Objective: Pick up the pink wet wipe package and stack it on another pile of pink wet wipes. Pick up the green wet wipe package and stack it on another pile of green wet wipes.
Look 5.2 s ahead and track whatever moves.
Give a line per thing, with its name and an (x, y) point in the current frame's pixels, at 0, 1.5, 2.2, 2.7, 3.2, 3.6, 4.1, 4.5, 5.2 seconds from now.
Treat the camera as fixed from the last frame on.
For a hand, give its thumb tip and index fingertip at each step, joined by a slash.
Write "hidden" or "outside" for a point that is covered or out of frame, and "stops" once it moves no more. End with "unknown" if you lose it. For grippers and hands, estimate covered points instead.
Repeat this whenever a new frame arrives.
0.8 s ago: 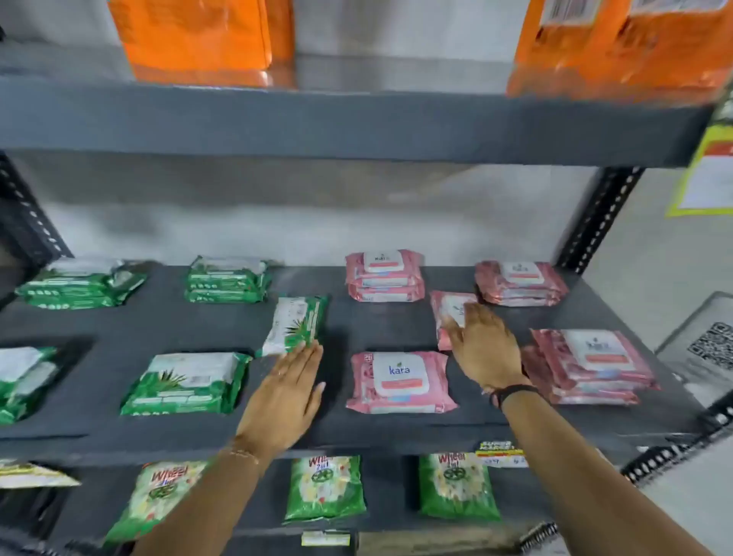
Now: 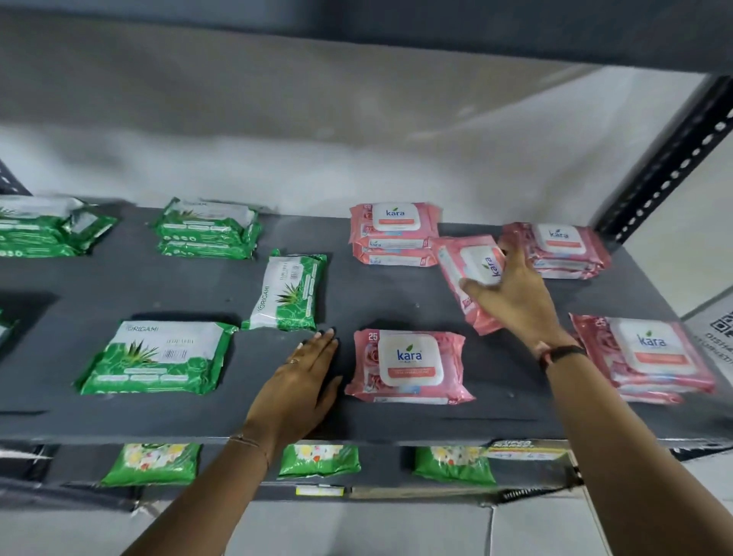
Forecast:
pink Kara wet wipe pack: (476, 281) (404, 360) (409, 355) (403, 354) stops
green Origami wet wipe pack: (286, 291) (286, 291) (286, 291) (286, 291) (278, 287) (265, 280) (134, 339) (119, 343) (126, 348)
left hand: (338, 375)/(331, 344) (342, 378)/(332, 346) (340, 380)/(331, 345) (298, 374)/(285, 349) (101, 391)/(88, 351) (108, 385)/(102, 349) (102, 386)/(107, 345) (105, 385)/(106, 352) (106, 388)/(109, 355)
right hand: (461, 282)/(497, 244) (431, 374)/(386, 318) (411, 388)/(394, 306) (360, 322)/(369, 266) (239, 291)/(302, 270) (245, 288)/(280, 245) (145, 368)/(127, 319) (113, 341)/(119, 313) (128, 378)/(137, 304)

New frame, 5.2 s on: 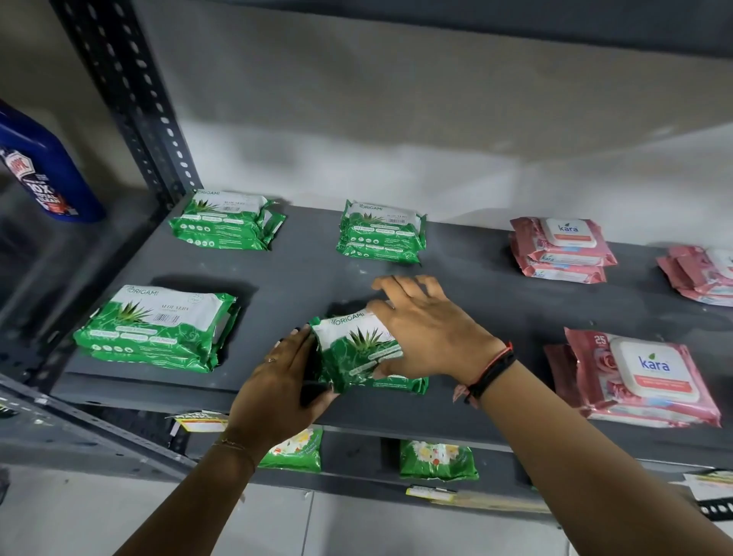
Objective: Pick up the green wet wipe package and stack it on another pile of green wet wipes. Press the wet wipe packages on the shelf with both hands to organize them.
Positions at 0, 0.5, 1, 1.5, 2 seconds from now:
green Origami wet wipe pack: (364, 344) (367, 342) (381, 343) stops
left hand: (341, 380)/(311, 347) (342, 378)/(311, 344) (348, 327)/(323, 275) (432, 314)/(383, 301) (429, 314)/(392, 272)
right hand: (372, 373)/(365, 303) (373, 372)/(376, 305) (490, 314)/(506, 268) (612, 343)/(590, 314) (601, 339)/(592, 312)

